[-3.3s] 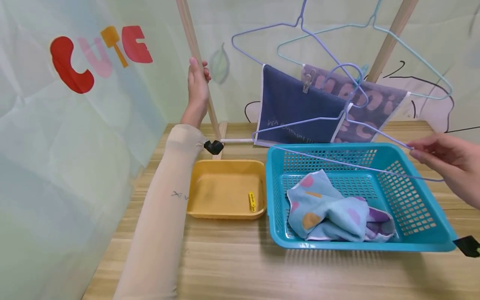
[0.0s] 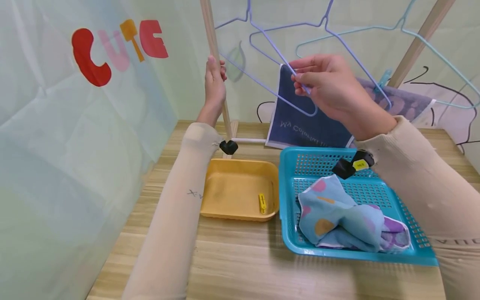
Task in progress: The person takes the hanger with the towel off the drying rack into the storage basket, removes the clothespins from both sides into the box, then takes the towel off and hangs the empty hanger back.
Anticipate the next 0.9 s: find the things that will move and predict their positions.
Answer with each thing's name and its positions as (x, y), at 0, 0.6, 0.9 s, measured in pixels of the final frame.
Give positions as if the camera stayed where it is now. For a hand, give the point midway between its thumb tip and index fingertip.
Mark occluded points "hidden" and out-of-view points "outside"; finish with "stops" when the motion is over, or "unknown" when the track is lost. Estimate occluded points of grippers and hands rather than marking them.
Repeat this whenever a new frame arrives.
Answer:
lavender wire hanger: (249, 22) (249, 34) (249, 32)

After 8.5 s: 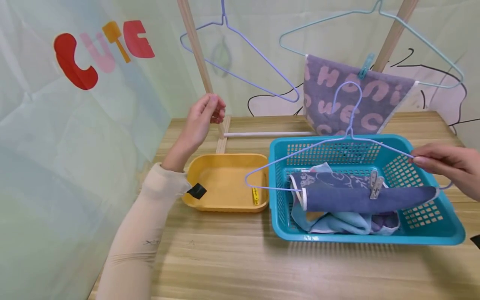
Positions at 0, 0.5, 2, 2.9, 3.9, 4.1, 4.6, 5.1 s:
lavender wire hanger: (349, 138) (340, 141) (337, 151) stops
left hand: (213, 103) (231, 116) (267, 142) (279, 149) (337, 164) (348, 165) (350, 172) (360, 182)
right hand: (402, 158) (391, 159) (385, 167) (395, 163) (412, 166) (410, 167) (407, 168) (406, 168)

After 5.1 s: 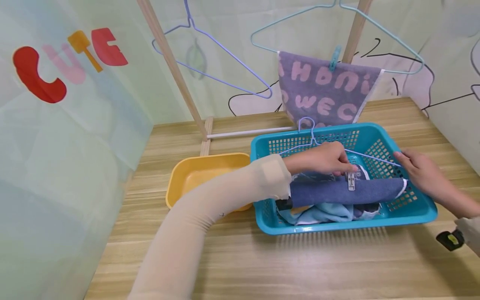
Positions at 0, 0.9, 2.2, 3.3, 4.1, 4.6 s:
gray clothespin: (351, 179) (348, 171) (315, 155) (252, 148) (227, 160) (235, 176)
left hand: (338, 173) (342, 160) (309, 143) (249, 136) (225, 149) (224, 149)

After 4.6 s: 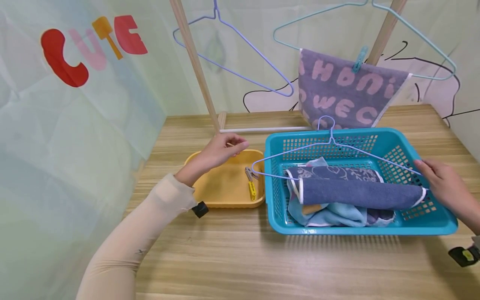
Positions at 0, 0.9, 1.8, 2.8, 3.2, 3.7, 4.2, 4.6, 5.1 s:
lavender wire hanger: (332, 143) (332, 143) (331, 142) (331, 143) (331, 143) (334, 141) (343, 128) (354, 114) (360, 90)
dark blue towel: (354, 190) (354, 190) (354, 190) (356, 193) (357, 194) (358, 193) (365, 180) (370, 169) (381, 159)
left hand: (239, 145) (288, 144) (337, 169) (350, 181) (352, 183) (355, 180) (360, 166) (363, 145) (372, 124)
right hand: (403, 162) (404, 161) (410, 157) (391, 157) (383, 163) (383, 162) (393, 154) (402, 149) (423, 156)

